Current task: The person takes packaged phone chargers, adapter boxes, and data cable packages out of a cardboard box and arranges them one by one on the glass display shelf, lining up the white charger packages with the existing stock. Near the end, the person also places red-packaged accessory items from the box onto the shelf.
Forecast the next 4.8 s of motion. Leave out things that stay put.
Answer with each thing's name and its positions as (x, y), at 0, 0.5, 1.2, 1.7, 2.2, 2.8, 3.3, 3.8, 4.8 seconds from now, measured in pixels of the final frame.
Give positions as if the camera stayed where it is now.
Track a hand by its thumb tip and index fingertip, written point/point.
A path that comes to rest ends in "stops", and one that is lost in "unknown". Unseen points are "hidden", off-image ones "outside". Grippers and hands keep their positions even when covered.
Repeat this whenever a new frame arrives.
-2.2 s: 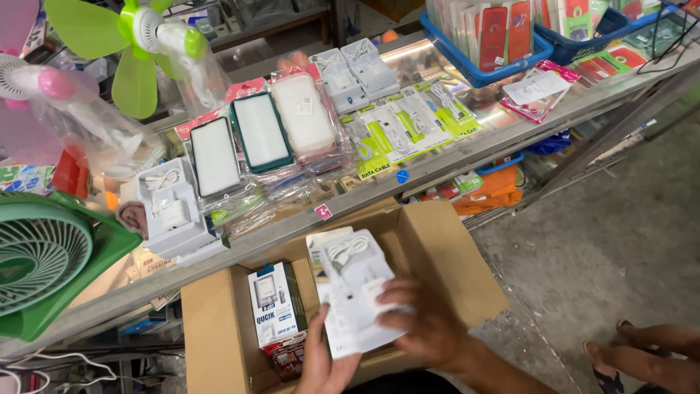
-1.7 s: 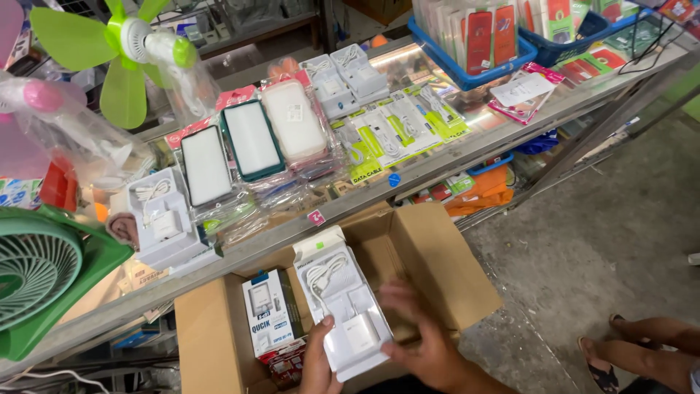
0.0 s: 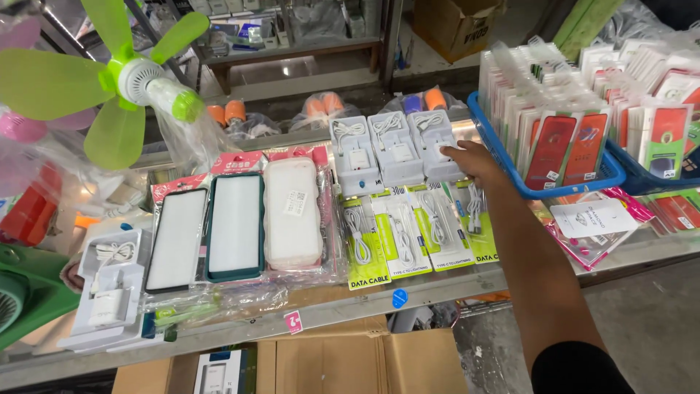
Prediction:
blue and white charger box: (219, 373) (219, 373) (219, 373) (240, 374) outside outside outside outside outside
right hand: (441, 149)/(453, 145) (451, 163)/(470, 145) (482, 262)/(499, 244) outside outside outside outside outside outside

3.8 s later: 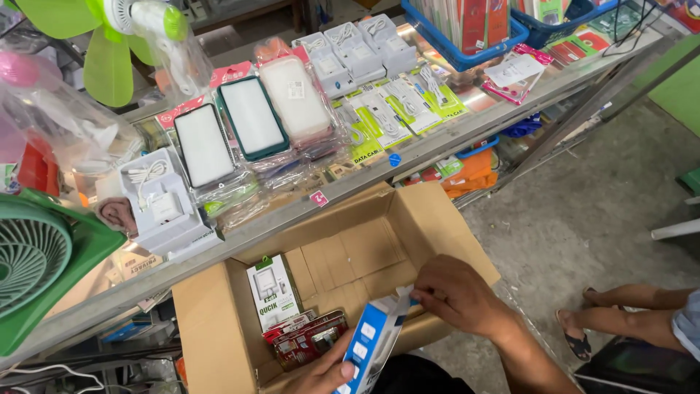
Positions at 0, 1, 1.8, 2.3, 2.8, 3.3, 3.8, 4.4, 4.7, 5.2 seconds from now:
blue and white charger box: (372, 343) (341, 327) (353, 349) (361, 367) (371, 320) (357, 292) (361, 210) (356, 219) (331, 228) (267, 257)
white tray with charger and cable: hidden hidden hidden (425, 355) (421, 290) (456, 243) (401, 254) (396, 265) (370, 278) (305, 309)
left hand: (348, 361)/(361, 326) (356, 371)/(321, 314) (346, 390)/(340, 330) (350, 390)/(365, 350) (369, 364)/(367, 297) (359, 312)/(341, 265) (366, 262)/(391, 246) (378, 265)/(395, 252) (356, 281)/(354, 266) (287, 308)/(278, 289)
right hand: (416, 297)/(424, 295) (409, 348)/(408, 341) (400, 367)/(372, 319) (451, 350)/(452, 340) (423, 287)/(412, 250) (475, 244)/(477, 224) (437, 283)/(440, 265) (437, 294)/(436, 260) (401, 289)/(390, 250) (313, 322)/(315, 276)

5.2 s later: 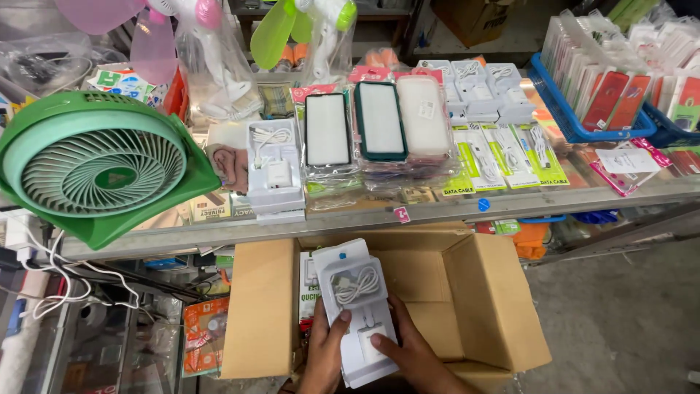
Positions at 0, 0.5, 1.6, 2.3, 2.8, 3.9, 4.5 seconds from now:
blue and white charger box: (341, 256) (386, 62) (360, 89) hidden hidden hidden hidden
white tray with charger and cable: (361, 320) (404, 126) (386, 99) (395, 108) stops
left hand: (346, 313)/(336, 289) (314, 340)/(327, 301) (308, 352)/(318, 318) (269, 326)/(279, 315) (266, 323)/(277, 309) (260, 316)/(273, 304) (257, 331)/(268, 315)
right hand: (373, 338)/(380, 292) (425, 151)/(436, 112) (397, 105)/(420, 93) (395, 236)/(397, 227) (344, 340)/(347, 308) (348, 357)/(350, 340) (323, 297)/(341, 285)

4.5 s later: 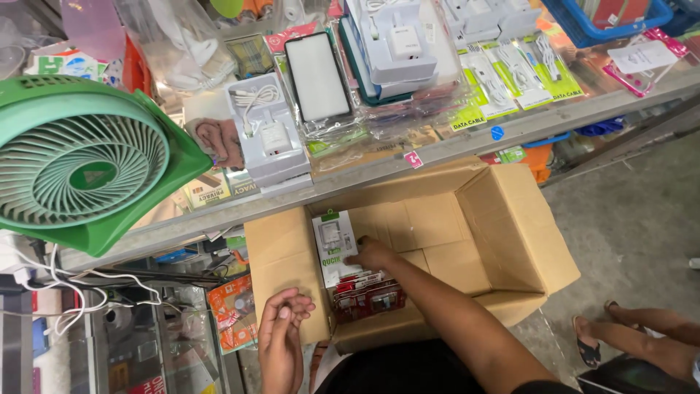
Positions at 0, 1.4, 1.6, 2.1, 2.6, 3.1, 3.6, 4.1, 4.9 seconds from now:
green and white charger box: (337, 247) (614, 329) (630, 328) (695, 312) (675, 303) (585, 282) (485, 300) (435, 320) (348, 221)
white tray with charger and cable: hidden hidden hidden hidden hidden hidden hidden (488, 317) (423, 282)
left hand: (288, 307)/(296, 290) (565, 346)/(549, 299) (585, 349)/(559, 303) (633, 349)/(582, 300) (599, 367)/(567, 295) (532, 333)/(512, 269) (452, 354)/(452, 289) (411, 375)/(432, 303) (304, 304)/(357, 262)
right hand: (344, 260)/(359, 245) (600, 317)/(587, 303) (622, 318)/(613, 304) (682, 304)/(685, 293) (681, 319)/(671, 296) (597, 314)/(590, 303) (500, 338)/(477, 263) (535, 369)/(529, 313) (433, 289)/(425, 258)

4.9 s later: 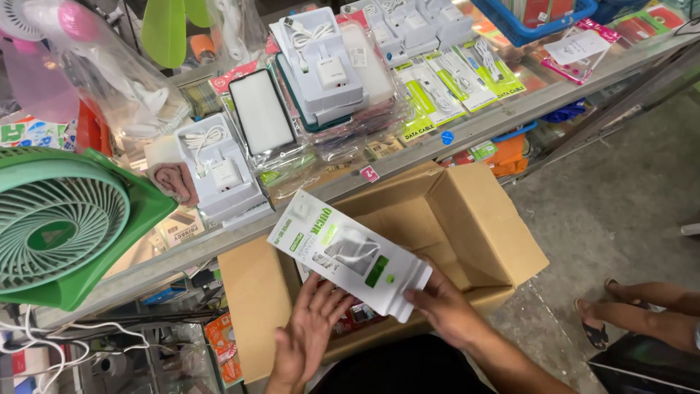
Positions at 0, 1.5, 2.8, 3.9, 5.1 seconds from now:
green and white charger box: (317, 235) (306, 233) (274, 133) (277, 155) hidden
white tray with charger and cable: (400, 287) (351, 279) (256, 83) (268, 101) (281, 91)
left hand: (274, 320)/(326, 275) (335, 311)/(327, 274) (235, 84)/(245, 90) (255, 105)/(239, 102) (333, 319)/(325, 301)
right hand: (409, 293)/(402, 263) (383, 312)/(389, 277) (277, 146)/(282, 83) (311, 153)/(287, 128) (338, 271)/(340, 250)

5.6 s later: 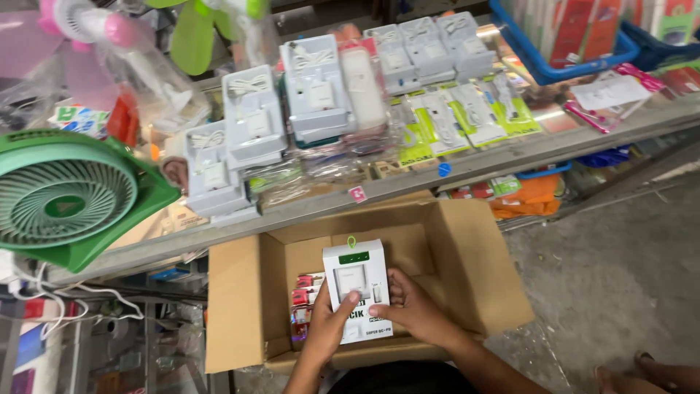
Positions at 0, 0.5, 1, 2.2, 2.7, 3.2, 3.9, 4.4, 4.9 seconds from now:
green and white charger box: (359, 291) (441, 318) (480, 346) (332, 305) (330, 323) (331, 323) (333, 342) (330, 354) (329, 369)
left hand: (352, 292)/(345, 269) (436, 322)/(425, 295) (440, 359)/(456, 318) (349, 350)/(314, 275) (346, 365)/(320, 287) (343, 368)/(318, 293) (331, 391)/(329, 304) outside/(338, 316) (314, 356)/(341, 339)
right hand: (374, 308)/(375, 277) (460, 286)/(453, 278) (494, 312)/(490, 309) (378, 348)/(376, 337) (367, 363)/(349, 285) (360, 366)/(349, 279) (359, 385)/(347, 328) (380, 365)/(382, 350) (406, 313)/(396, 283)

